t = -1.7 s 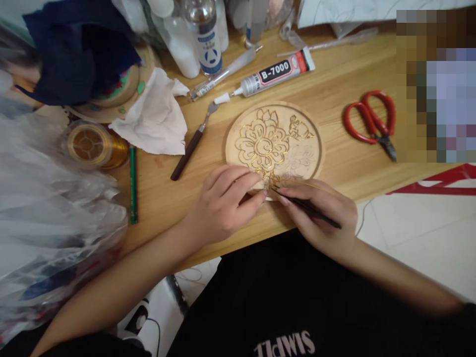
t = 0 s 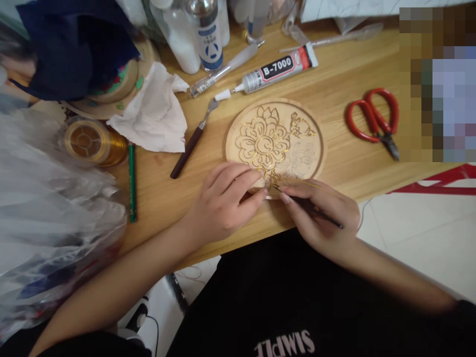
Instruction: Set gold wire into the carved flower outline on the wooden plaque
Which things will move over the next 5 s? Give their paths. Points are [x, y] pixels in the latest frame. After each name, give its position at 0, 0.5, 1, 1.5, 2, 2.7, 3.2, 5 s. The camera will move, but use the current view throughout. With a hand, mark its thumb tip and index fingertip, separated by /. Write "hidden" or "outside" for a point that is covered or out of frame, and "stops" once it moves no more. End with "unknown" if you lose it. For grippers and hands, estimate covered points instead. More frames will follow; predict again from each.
black tweezers: [309, 206] [310, 205] [310, 206] [310, 207] [316, 204] [362, 207] [354, 210] [347, 209]
left hand: [261, 197]/[265, 197] [261, 195]/[263, 195] [260, 195]/[262, 195] [260, 196]/[264, 196] [260, 198]/[265, 196] [255, 211]/[257, 212] [241, 238]/[240, 237] [204, 248]/[196, 242]
right hand: [284, 200]/[279, 195] [285, 197]/[281, 193] [285, 200]/[281, 195] [286, 198]/[280, 193] [289, 198]/[286, 190] [326, 199]/[334, 193] [325, 207]/[327, 205] [320, 207]/[320, 203]

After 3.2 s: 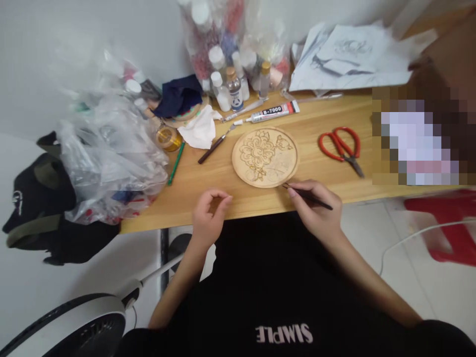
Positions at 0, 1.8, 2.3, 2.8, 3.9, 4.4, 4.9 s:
black tweezers: [308, 196] [304, 196] [309, 192] [298, 188] [284, 203] [282, 197] [278, 188]
left hand: [227, 197]/[227, 199] [204, 242]/[199, 236] [201, 249]/[196, 245] [183, 250]/[181, 243] [230, 172]/[236, 162] [238, 181]/[241, 173] [238, 183]/[240, 172]
right hand: [290, 194]/[289, 190] [287, 194]/[286, 189] [289, 190]/[289, 187] [287, 184]/[282, 171] [277, 197]/[269, 184] [277, 190]/[268, 177] [274, 183]/[266, 174]

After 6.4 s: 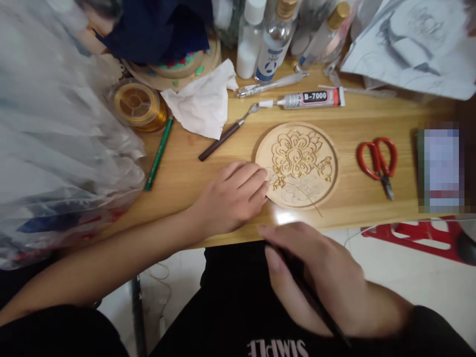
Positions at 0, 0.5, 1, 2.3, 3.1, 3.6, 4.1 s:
black tweezers: [306, 291] [290, 220] [309, 212] [295, 208] [293, 208] [323, 197] [349, 187]
strand of gold wire: [305, 195] [289, 186] [290, 182] [278, 180] hidden hidden [310, 170]
left hand: [269, 197]/[266, 188] [264, 192]/[258, 190] stops
right hand: [266, 244]/[256, 226] [276, 202]/[280, 187] [287, 197]/[291, 182] [277, 198]/[278, 180] [276, 198]/[268, 195] unknown

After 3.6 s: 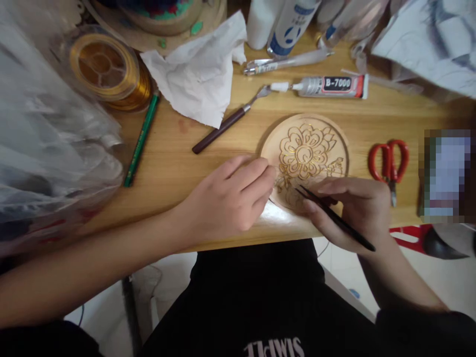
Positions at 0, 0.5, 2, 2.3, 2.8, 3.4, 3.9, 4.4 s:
round wooden plaque with flower design: [304, 164] [304, 165] [327, 170] [315, 194] [315, 193] stops
black tweezers: [335, 207] [363, 196] [330, 252] [348, 278] [387, 247] [430, 195] [355, 184] [345, 177]
strand of gold wire: hidden [321, 172] [332, 186] [332, 186] [332, 186] [341, 167] [306, 166] [301, 161]
left hand: [268, 195]/[269, 187] [265, 193]/[272, 189] [285, 177]/[298, 144] [286, 186]/[303, 154] [280, 189]/[294, 166] [282, 189]/[290, 165] stops

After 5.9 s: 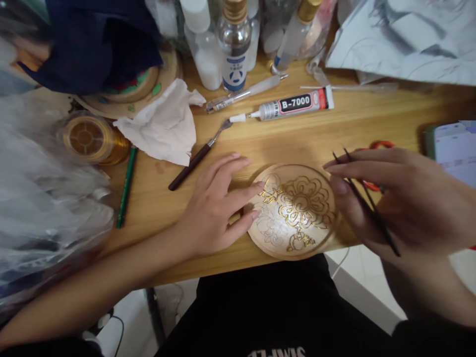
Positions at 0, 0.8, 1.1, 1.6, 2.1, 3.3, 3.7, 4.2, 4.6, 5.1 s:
black tweezers: [367, 201] [328, 230] [309, 216] [298, 211] [300, 208] [302, 201] [302, 199] [304, 196] [304, 197] [303, 201]
strand of gold wire: [283, 172] [283, 172] [283, 172] [274, 173] [276, 173] [275, 173] [269, 174] [270, 172] stops
left hand: [253, 208]/[263, 188] [252, 205]/[264, 189] [256, 207]/[261, 189] [261, 211]/[260, 186] [268, 224]/[261, 186] [266, 220]/[261, 187] [265, 218]/[261, 188] stops
right hand: [326, 182]/[313, 179] [295, 221]/[304, 196] [284, 207]/[284, 201] [277, 203]/[273, 199] [280, 202]/[273, 201] [280, 197]/[274, 199] [281, 197]/[265, 201] [279, 197]/[267, 199] [280, 196]/[269, 196] [277, 197]/[274, 198]

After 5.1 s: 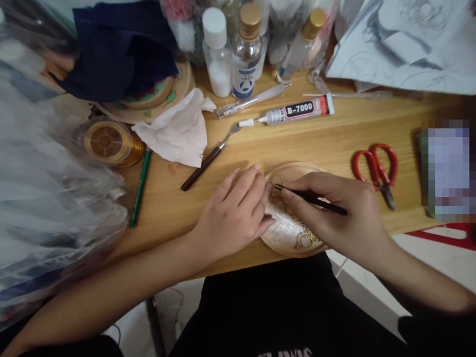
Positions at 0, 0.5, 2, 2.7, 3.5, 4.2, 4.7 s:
black tweezers: [311, 198] [310, 197] [308, 198] [311, 194] [310, 192] [352, 175] [351, 175]
strand of gold wire: [275, 172] [272, 171] [271, 165] [271, 161] [274, 160] [291, 158] [291, 158]
left hand: [271, 215]/[269, 185] [272, 215]/[268, 186] [270, 211]/[268, 185] [270, 212]/[269, 188] [268, 213]/[268, 187] [260, 202]/[268, 187] [263, 190]/[267, 184]
right hand: [286, 195]/[283, 196] [287, 194]/[284, 194] [288, 199]/[284, 200] [290, 197]/[280, 191] [290, 193]/[278, 189] [321, 169]/[324, 163] [323, 169]/[326, 165]

